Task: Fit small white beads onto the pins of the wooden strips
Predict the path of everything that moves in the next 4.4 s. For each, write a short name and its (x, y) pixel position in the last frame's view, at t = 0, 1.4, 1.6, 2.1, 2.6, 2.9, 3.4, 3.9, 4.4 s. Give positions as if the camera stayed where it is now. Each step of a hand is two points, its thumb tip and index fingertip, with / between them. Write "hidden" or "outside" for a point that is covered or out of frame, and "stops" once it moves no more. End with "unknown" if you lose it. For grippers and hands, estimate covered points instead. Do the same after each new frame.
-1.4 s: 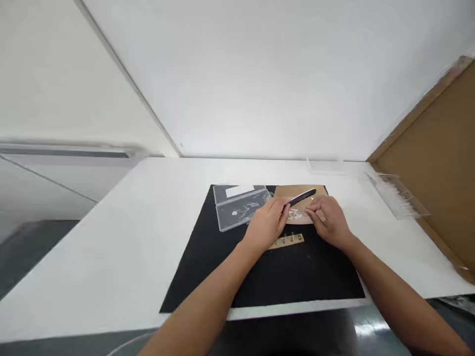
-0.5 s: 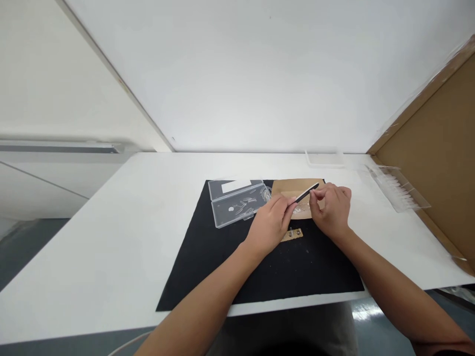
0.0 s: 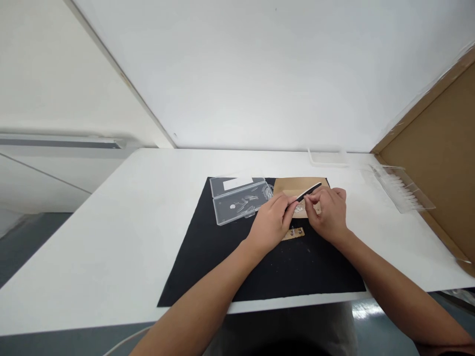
black curved nail file: (304, 195) (302, 195) (305, 193) (262, 187) (249, 195) stops
clear artificial nail tip: (306, 197) (309, 192) (308, 195) (308, 204) (299, 212) (303, 213) (299, 212) (304, 207) (303, 211)
left hand: (296, 204)/(299, 202) (295, 204)/(297, 203) (294, 203)/(296, 200) (262, 190)/(261, 189) (294, 201)/(295, 204) (304, 211)/(302, 212) (301, 207)/(299, 206) (282, 195)/(287, 193) (303, 209)/(302, 207)
right hand: (308, 194)/(313, 201) (312, 192)/(317, 200) (310, 195)/(315, 202) (310, 203)/(318, 209) (306, 211)/(308, 221) (309, 213)/(316, 227) (308, 214)/(313, 227) (312, 204)/(312, 213) (309, 211)/(309, 222)

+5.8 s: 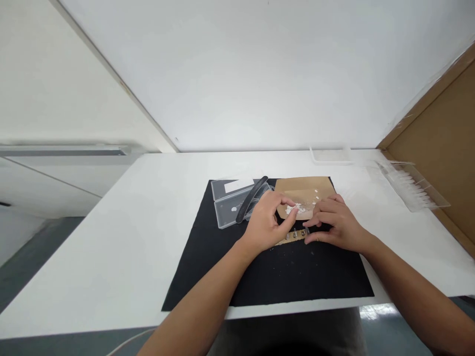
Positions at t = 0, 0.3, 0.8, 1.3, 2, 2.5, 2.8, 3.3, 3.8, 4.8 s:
clear artificial nail tip: (306, 232) (305, 232) (304, 233) (303, 233) (303, 232) (307, 228) (314, 227) (315, 234) (315, 238) (315, 238)
left hand: (296, 209)/(295, 207) (296, 213)/(297, 212) (298, 214)/(296, 215) (298, 214)/(296, 216) (297, 214)/(296, 215) (299, 217)/(297, 218) (296, 210)/(299, 210) (292, 207)/(295, 206) (287, 203)/(293, 198) (286, 207)/(286, 191)
right hand: (305, 241)/(307, 226) (303, 243)/(306, 226) (303, 243)/(306, 226) (302, 240)/(307, 227) (301, 240)/(305, 226) (306, 235)/(309, 222) (314, 232)/(317, 223) (315, 241)/(314, 232) (337, 201)/(350, 212) (349, 199)/(352, 199)

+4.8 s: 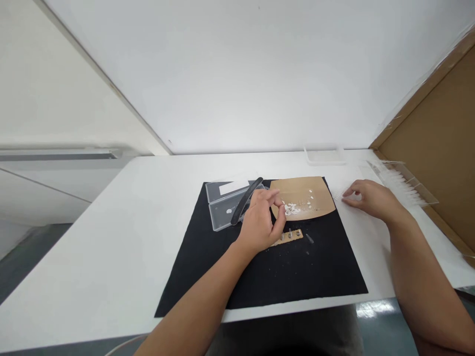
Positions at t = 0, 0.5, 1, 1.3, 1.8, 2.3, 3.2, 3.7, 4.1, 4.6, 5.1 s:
right hand: (343, 198)/(346, 198) (343, 195)/(345, 198) (345, 193)/(345, 198) (347, 192)/(348, 196) (348, 187)/(348, 189) (309, 225)/(308, 224) (309, 226)/(306, 227) (308, 227)/(307, 226) (308, 223)/(309, 225) (313, 227)/(313, 228) (309, 232)/(309, 235)

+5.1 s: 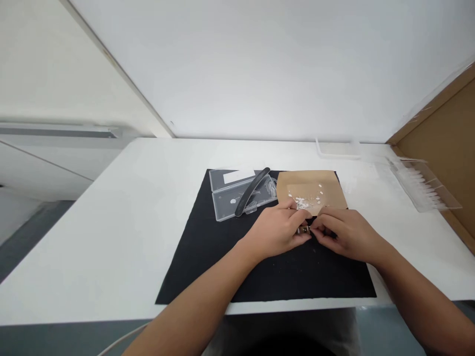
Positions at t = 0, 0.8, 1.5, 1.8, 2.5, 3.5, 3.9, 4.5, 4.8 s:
small metal pin stand: (306, 229) (307, 228) (307, 227) (307, 227) (308, 227) (314, 221) stops
left hand: (308, 234)/(308, 218) (305, 229)/(311, 213) (305, 229)/(310, 214) (306, 229)/(310, 216) (308, 229)/(309, 218) (313, 221)/(308, 223) (310, 222)/(307, 223) (314, 223)/(311, 222) (319, 222)/(315, 220)
right hand: (318, 230)/(318, 232) (315, 228)/(317, 230) (314, 228)/(318, 230) (314, 228)/(316, 229) (322, 224)/(313, 229) (321, 221)/(322, 222) (317, 228)/(318, 224) (309, 230)/(313, 223) (314, 224)/(311, 219)

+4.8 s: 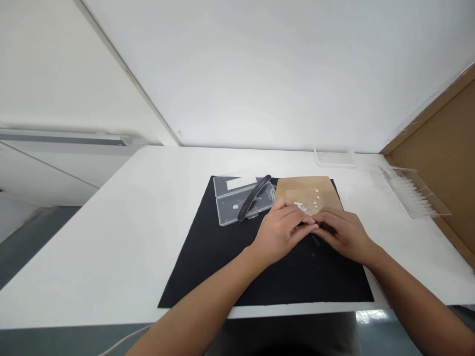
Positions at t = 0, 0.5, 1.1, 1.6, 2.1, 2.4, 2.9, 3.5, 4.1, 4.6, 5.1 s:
left hand: (318, 226)/(313, 224) (318, 228)/(312, 227) (316, 227)/(316, 227) (314, 226)/(317, 224) (307, 228)/(316, 227) (308, 230)/(315, 229) (308, 229)/(314, 229) (305, 233)/(307, 233) (309, 235)/(308, 234) (315, 231)/(314, 232) (319, 234)/(318, 231)
right hand: (312, 229)/(310, 224) (316, 228)/(313, 226) (316, 231)/(318, 232) (316, 230)/(319, 235) (316, 227)/(312, 229) (317, 227)/(313, 229) (316, 226)/(313, 229) (312, 228)/(309, 231) (312, 226)/(306, 234) (314, 225)/(310, 233) (317, 226)/(313, 233)

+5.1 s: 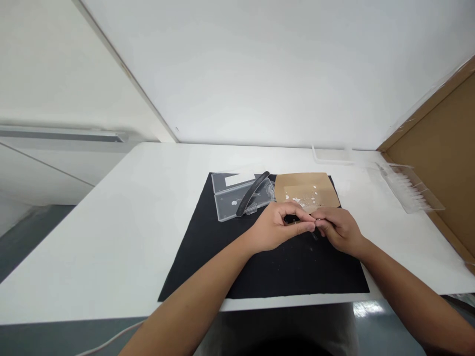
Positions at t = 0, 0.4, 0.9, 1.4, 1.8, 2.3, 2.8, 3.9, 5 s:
small metal pin stand: (316, 222) (316, 223) (316, 227) (312, 231) (315, 225) (314, 226) (315, 222) (316, 225) (313, 225)
left hand: (317, 227)/(315, 225) (316, 224)/(319, 229) (317, 231)/(315, 229) (311, 236)/(309, 233) (313, 227)/(311, 226) (313, 228)/(312, 229) (314, 224)/(314, 225) (313, 220)/(312, 220) (303, 222)/(302, 225)

